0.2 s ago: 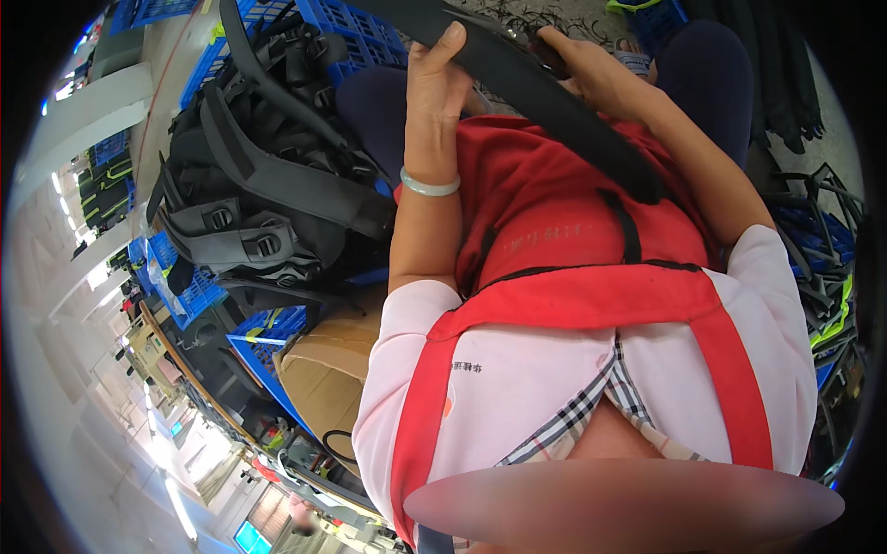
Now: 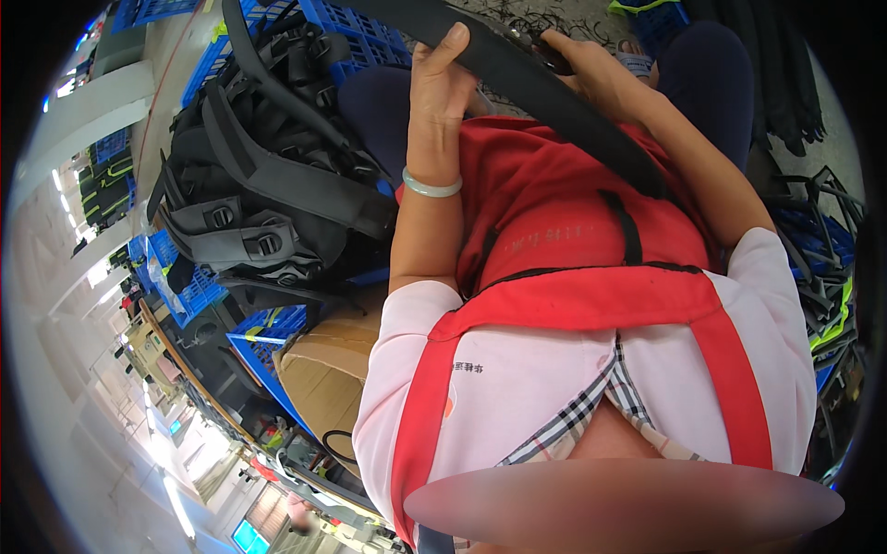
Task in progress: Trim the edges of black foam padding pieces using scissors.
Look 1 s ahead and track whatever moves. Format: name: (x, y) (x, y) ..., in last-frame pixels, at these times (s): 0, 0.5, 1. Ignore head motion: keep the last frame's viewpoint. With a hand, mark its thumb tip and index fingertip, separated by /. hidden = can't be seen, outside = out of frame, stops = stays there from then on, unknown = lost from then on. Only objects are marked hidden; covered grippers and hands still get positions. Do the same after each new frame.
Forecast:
left hand: (462, 35)/(456, 13) (444, 17)/(439, 10) (458, 26)/(454, 14)

